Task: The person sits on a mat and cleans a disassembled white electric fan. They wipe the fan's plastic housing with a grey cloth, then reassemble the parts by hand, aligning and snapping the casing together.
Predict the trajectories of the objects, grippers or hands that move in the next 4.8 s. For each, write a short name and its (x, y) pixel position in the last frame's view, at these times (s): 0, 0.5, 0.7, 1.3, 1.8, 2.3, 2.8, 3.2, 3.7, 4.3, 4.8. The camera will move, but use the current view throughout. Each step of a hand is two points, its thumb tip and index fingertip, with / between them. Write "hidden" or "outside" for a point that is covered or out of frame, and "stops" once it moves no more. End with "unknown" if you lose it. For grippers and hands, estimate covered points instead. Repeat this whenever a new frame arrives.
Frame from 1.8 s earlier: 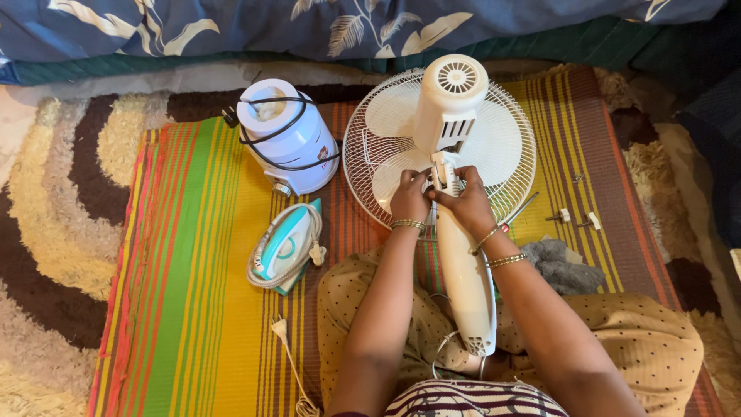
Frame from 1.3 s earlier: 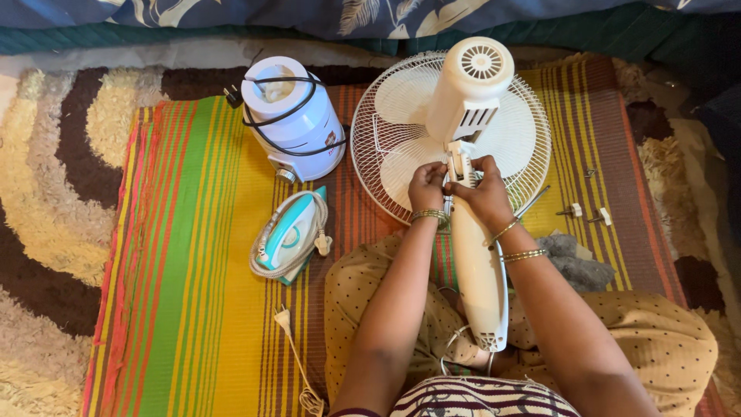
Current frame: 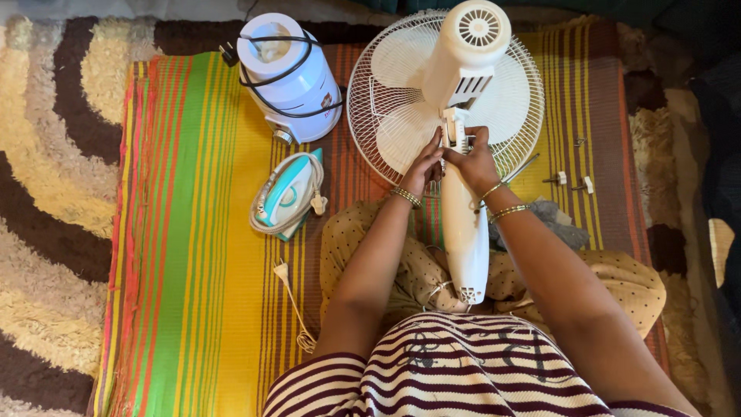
left hand: (441, 152)/(439, 131) (432, 144)/(438, 134) (435, 147)/(440, 139) (439, 139)/(441, 134) (436, 131)/(437, 142) (433, 146)/(438, 132) (435, 142)/(437, 143) (438, 147)/(431, 146) (437, 148)/(434, 142) (442, 140)/(445, 142) (446, 143)/(438, 142)

